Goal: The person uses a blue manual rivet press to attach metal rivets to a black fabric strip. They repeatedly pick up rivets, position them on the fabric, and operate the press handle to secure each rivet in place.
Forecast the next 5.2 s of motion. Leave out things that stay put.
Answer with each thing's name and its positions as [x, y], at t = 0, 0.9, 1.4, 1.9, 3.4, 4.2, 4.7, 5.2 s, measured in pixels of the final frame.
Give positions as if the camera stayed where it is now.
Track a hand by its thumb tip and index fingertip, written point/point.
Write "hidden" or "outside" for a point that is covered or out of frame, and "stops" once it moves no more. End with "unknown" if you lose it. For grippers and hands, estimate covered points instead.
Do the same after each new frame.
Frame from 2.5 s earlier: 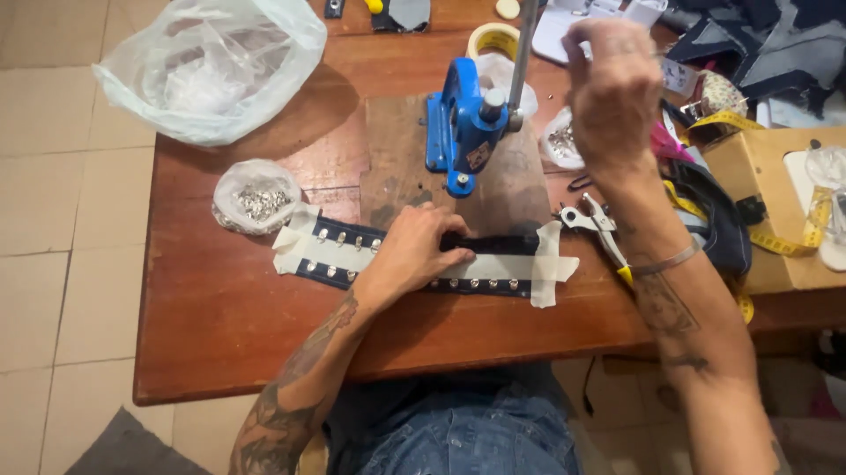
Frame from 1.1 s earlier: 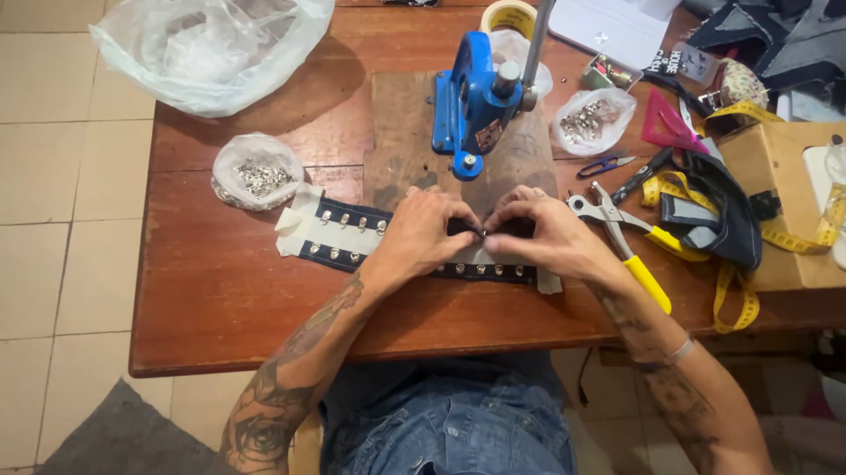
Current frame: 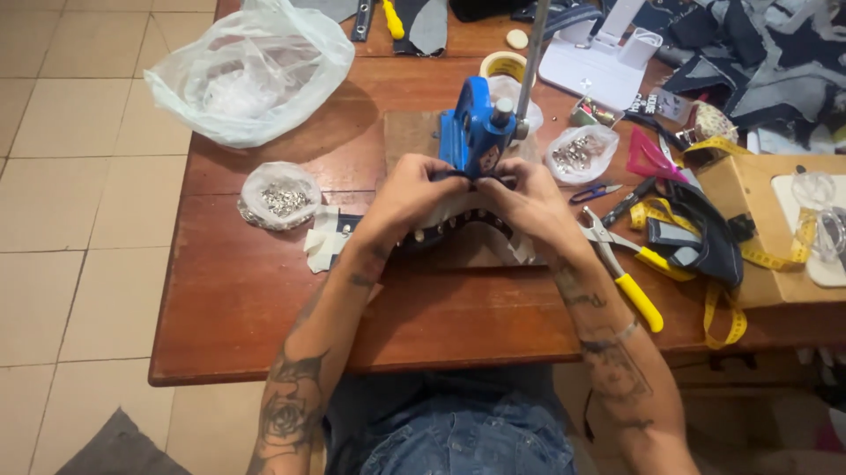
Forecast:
small silver lacing loop fitting: hidden hidden hidden hidden [262, 184] [414, 231] [449, 203] [478, 180]
left hand: [470, 185]/[466, 186] [478, 190]/[471, 166] [469, 195]/[463, 178] [479, 194]/[473, 175] [480, 187]/[478, 168] [473, 193]/[469, 173] [469, 194]/[466, 176] [472, 191]/[473, 172]
right hand: [473, 184]/[479, 182] [475, 184]/[482, 183] [499, 182]/[503, 157] [302, 198]/[296, 198] [267, 188]/[263, 178] [418, 233]/[427, 216] [497, 199]/[501, 182] [485, 178]/[513, 153]

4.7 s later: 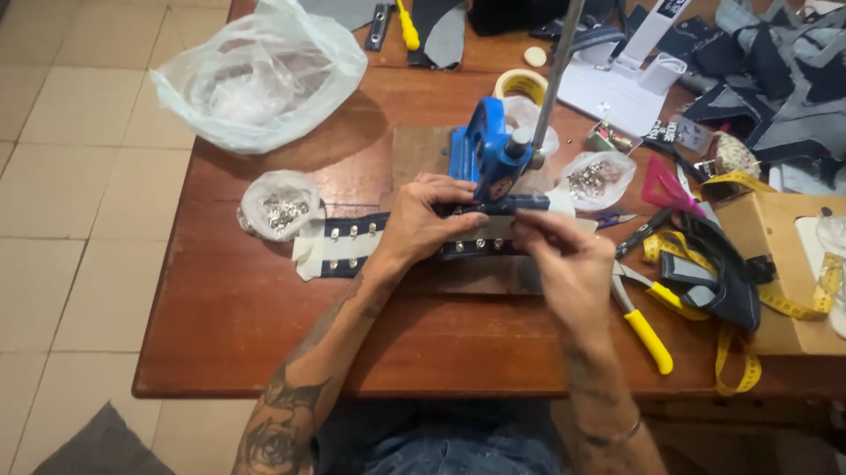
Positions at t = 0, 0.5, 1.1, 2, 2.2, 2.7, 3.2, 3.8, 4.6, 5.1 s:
small silver lacing loop fitting: [459, 231] [491, 207] stops
right hand: [510, 230]/[515, 214] [498, 206]/[529, 182] [486, 210]/[490, 189] [500, 217]/[503, 202] [520, 208]/[522, 200] [633, 170]/[632, 161] [594, 181]/[591, 178] [572, 240]/[580, 232] [526, 237]/[544, 215] [503, 209]/[503, 192]

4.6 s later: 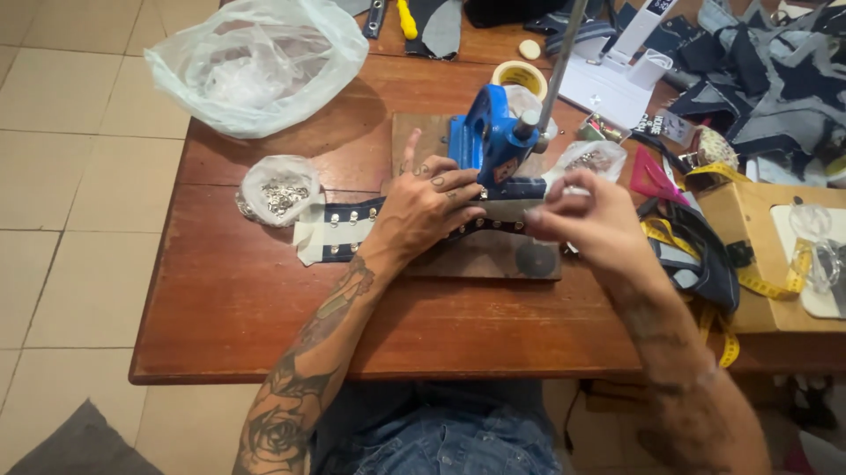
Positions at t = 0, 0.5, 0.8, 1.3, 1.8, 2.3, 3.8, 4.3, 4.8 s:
metal lever handle of the blue rivet press: [562, 61] [562, 61] [562, 61] [562, 61] [562, 61] [562, 61] [562, 61] [562, 61] [567, 80]
right hand: [525, 220]/[542, 199] [502, 193]/[502, 177] [500, 192]/[490, 165] [506, 187]/[496, 164] [499, 184]/[489, 173] [503, 229]/[494, 213] [505, 214]/[492, 199] outside/[644, 8] unknown

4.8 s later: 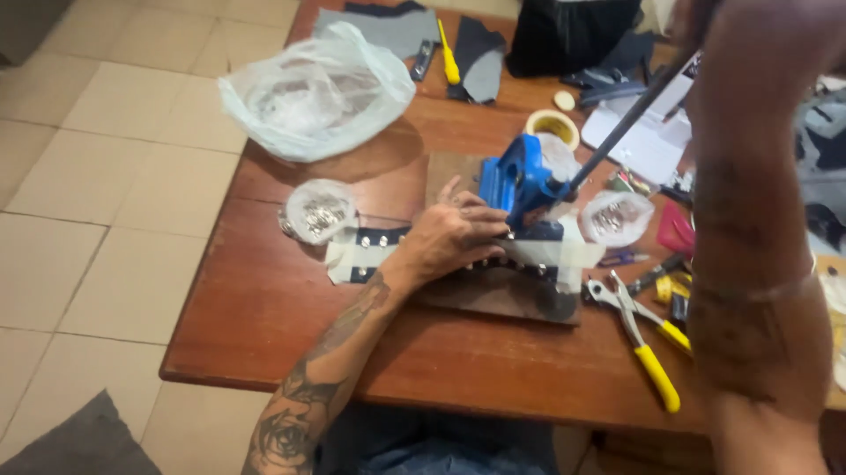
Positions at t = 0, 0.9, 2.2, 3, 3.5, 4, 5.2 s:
metal lever handle of the blue rivet press: [596, 126] [601, 213] [679, 221] [619, 231] [603, 235] [601, 237] [670, 137]
left hand: [500, 252]/[505, 229] [501, 248]/[504, 223] [504, 238]/[504, 225] stops

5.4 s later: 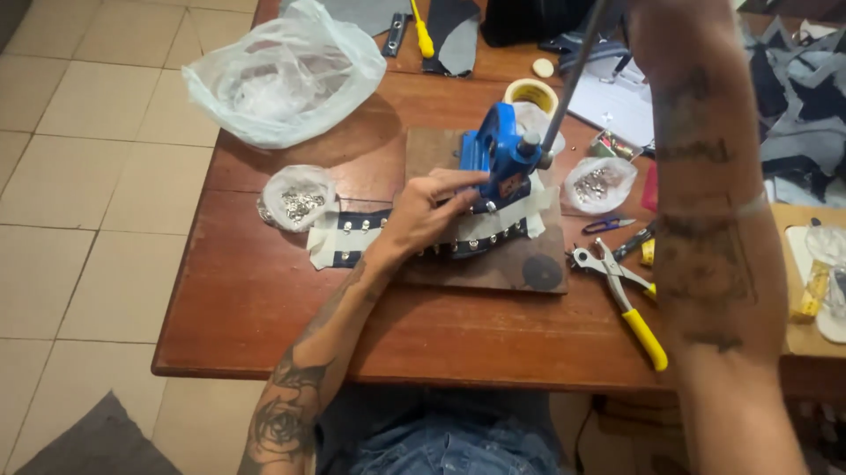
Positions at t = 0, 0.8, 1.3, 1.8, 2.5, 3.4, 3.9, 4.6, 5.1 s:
black fabric strip with tape and rivets: [443, 234] [444, 231] [449, 237] [453, 227] [452, 236] [452, 269] stops
metal lever handle of the blue rivet press: [576, 69] [574, 88] stops
small silver lacing loop fitting: [490, 206] [487, 203] [487, 209] [489, 212] [491, 216] [498, 255] [498, 253] [484, 243] [485, 245]
left hand: [477, 195]/[488, 181] [476, 197]/[482, 192] [481, 203]/[478, 197] [485, 196]/[484, 200] [485, 204]/[481, 206] [485, 241]/[489, 244] [492, 261]/[489, 257] [487, 258]/[481, 240] [491, 260]/[484, 256]
right hand: outside [497, 202]/[498, 201] [488, 207]/[489, 196] [489, 199]/[496, 204] [489, 214]/[493, 215] [508, 264]/[502, 255] [506, 264]/[509, 251] [527, 254]/[521, 249] [531, 250]/[522, 245]

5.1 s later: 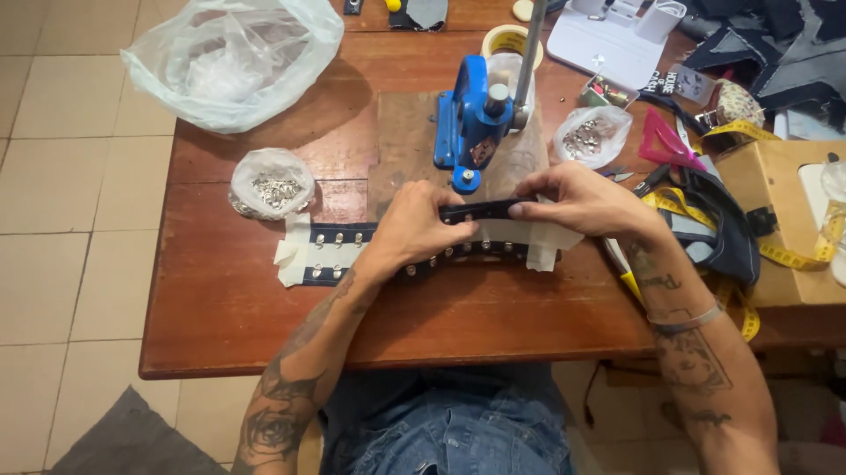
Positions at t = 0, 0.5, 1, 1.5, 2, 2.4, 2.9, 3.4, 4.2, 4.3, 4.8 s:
black fabric strip with tape and rivets: [430, 247] [427, 252] [411, 256] [404, 257] stops
small silver lacing loop fitting: [468, 218] [467, 226] hidden hidden hidden [458, 235] stops
small silver rivet: hidden hidden hidden hidden hidden hidden hidden hidden [546, 122] [549, 116] [539, 99]
left hand: [476, 234]/[468, 229] [471, 242]/[466, 237] [474, 239]/[472, 227] [477, 242]/[476, 232] [472, 238]/[466, 235] [467, 249]/[467, 223] stops
right hand: [518, 219]/[508, 214] [517, 221]/[505, 216] [563, 194]/[554, 178] [561, 116]/[557, 104] [549, 115]/[523, 100] [534, 110]/[523, 101] [523, 106]/[530, 106] [516, 108]/[526, 102] [550, 108]/[551, 96] [553, 109]/[555, 100] [546, 96]/[539, 86]

